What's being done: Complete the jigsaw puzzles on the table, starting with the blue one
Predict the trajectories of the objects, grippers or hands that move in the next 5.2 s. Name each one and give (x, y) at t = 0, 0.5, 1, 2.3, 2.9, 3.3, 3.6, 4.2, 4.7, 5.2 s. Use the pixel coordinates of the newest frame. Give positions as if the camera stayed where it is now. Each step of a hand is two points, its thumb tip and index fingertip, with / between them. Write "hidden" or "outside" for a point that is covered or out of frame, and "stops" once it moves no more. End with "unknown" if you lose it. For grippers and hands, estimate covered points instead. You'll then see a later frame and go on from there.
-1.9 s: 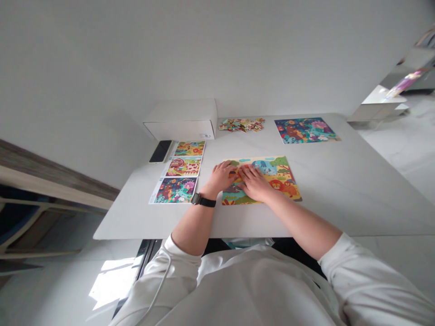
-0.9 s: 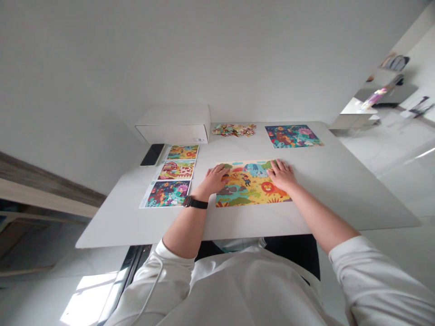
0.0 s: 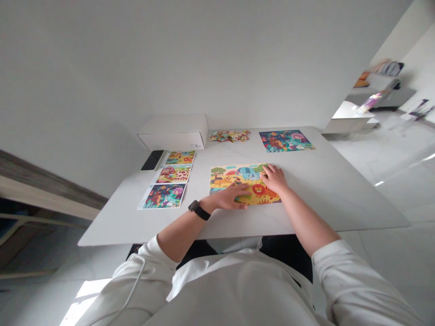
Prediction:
assembled yellow animal puzzle: (244, 184) (243, 184) (246, 185) (298, 164) (297, 159) (296, 160) (295, 160) (300, 159) stops
left hand: (246, 207)/(252, 192) (216, 210)/(214, 186) (218, 206)/(220, 187) (277, 182)/(274, 172) (278, 176)/(275, 167) (275, 177)/(274, 170) (275, 175)/(275, 168) (232, 150)/(231, 146) (222, 132)/(221, 132) (227, 135)/(227, 135)
right hand: (261, 175)/(263, 167) (269, 173)/(266, 169) (270, 201)/(266, 181) (323, 182)/(317, 173) (322, 175)/(316, 167) (321, 175)/(315, 169) (321, 174)/(315, 167) (274, 157)/(269, 150) (241, 133)/(241, 132) (232, 141)/(233, 137)

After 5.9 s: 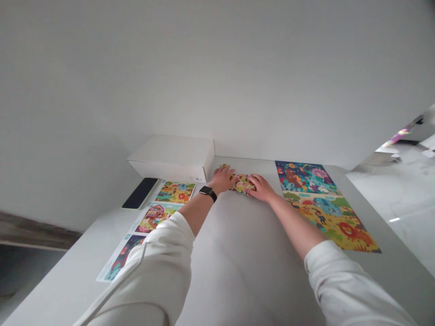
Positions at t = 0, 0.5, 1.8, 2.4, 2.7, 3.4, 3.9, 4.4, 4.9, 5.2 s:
pile of loose puzzle pieces: (242, 184) (238, 186) (242, 203) (243, 198) stops
left hand: (237, 178)/(234, 171) (234, 175)/(233, 171) (234, 209)/(233, 191) (236, 209)/(234, 193) (224, 202)/(226, 196) (239, 236)/(226, 244) (233, 235)/(240, 232) (241, 238)/(228, 248) stops
right hand: (245, 190)/(245, 179) (240, 188)/(239, 178) (249, 213)/(252, 197) (250, 207)/(252, 192) (262, 209)/(260, 199) (241, 238)/(247, 246) (250, 234)/(242, 228) (257, 218)/(258, 215) (245, 209)/(247, 198) (245, 210)/(245, 201)

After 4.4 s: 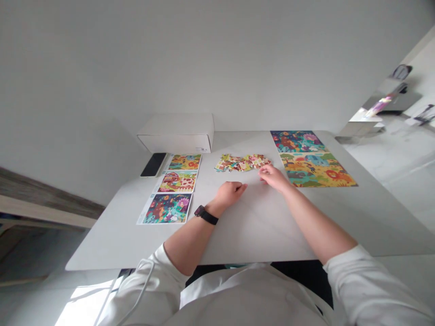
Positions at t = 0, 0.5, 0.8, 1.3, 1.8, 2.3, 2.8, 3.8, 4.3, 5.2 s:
yellow puzzle piece with red tab: hidden hidden (247, 164) (250, 172) (253, 185) (250, 181) (252, 179) (251, 181) (255, 182) (270, 191)
left hand: (246, 185)/(237, 194) (247, 187)/(237, 195) (246, 186)/(236, 194) (236, 175)/(234, 184) (244, 183)/(241, 181) (245, 181)/(239, 184) (244, 181)/(242, 183) (248, 186)/(242, 190) (248, 188)/(244, 192) (244, 181)/(239, 189)
right hand: (258, 174)/(259, 172) (247, 171)/(247, 162) (246, 171)/(246, 164) (252, 173)/(256, 173) (255, 183)/(257, 181) (253, 182)/(253, 182) (255, 179)/(257, 182) (253, 181)/(255, 184) (254, 182)/(255, 179) (270, 191)/(270, 188)

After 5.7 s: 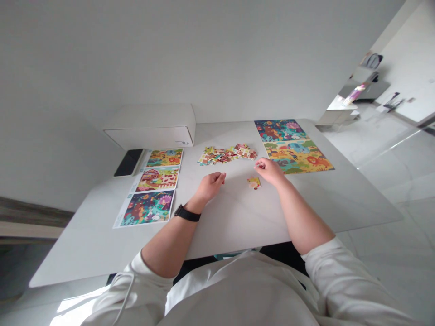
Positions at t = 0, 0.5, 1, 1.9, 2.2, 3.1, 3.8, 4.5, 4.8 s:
fence-patterned puzzle piece: hidden (246, 152) (244, 161) (228, 175) (229, 175) (235, 177) stops
right hand: (255, 168)/(255, 167) (245, 158)/(247, 152) (246, 158)/(247, 157) (231, 179)/(235, 180) (235, 173)/(237, 177) (240, 169)/(241, 175) (250, 174)/(249, 172) (255, 183)/(254, 175) (255, 181)/(254, 175)

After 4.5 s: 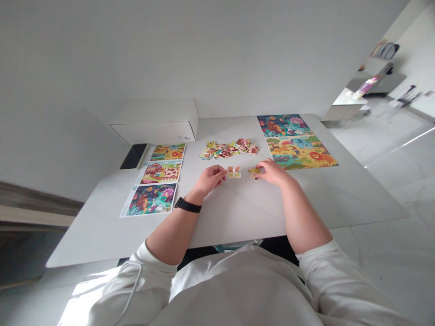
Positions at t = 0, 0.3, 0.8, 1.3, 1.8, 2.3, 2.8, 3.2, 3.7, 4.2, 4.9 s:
fence-patterned puzzle piece: (234, 172) (234, 172) (236, 174) (243, 188) (245, 191) stops
fence-patterned puzzle piece: hidden hidden hidden hidden hidden hidden hidden (207, 153) (202, 148) (233, 166) (238, 171)
left hand: (229, 171)/(224, 177) (230, 171)/(224, 177) (230, 173)/(226, 180) (227, 172)/(226, 178) (223, 170)/(219, 178) (200, 158)/(198, 151) (206, 154)/(201, 152) (208, 156)/(203, 152) (200, 148)/(198, 148) (236, 171)/(228, 172) (236, 170)/(231, 174)
right hand: (256, 178)/(255, 170) (256, 176)/(255, 170) (242, 171)/(241, 171) (244, 188)/(245, 185) (247, 187)/(244, 182) (245, 176)/(243, 176) (246, 171)/(244, 173) (246, 171)/(244, 173) (247, 170)/(244, 172) (238, 170)/(240, 171) (240, 169)/(242, 169)

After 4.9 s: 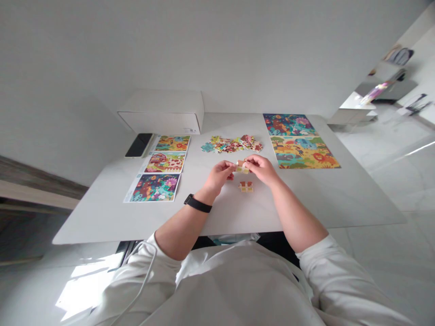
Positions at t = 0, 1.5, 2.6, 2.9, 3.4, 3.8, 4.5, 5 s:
fence-patterned puzzle piece: (247, 187) (260, 186) stops
fence-patterned puzzle piece: (241, 166) (249, 187) stops
red and pink puzzle piece: hidden hidden hidden hidden hidden hidden (251, 140) (253, 154)
left hand: (239, 165)/(233, 169) (242, 191)/(247, 187) (245, 194)/(253, 190) (245, 195)/(253, 190) (233, 161)/(232, 165) (208, 147)/(208, 165) (202, 145)/(203, 160) (213, 147)/(210, 158)
right hand: (243, 164)/(244, 164) (257, 185)/(257, 182) (261, 170)/(258, 164) (261, 169)/(259, 163) (260, 162)/(261, 156) (259, 146)/(259, 143) (251, 139)/(254, 138) (255, 145)/(257, 145)

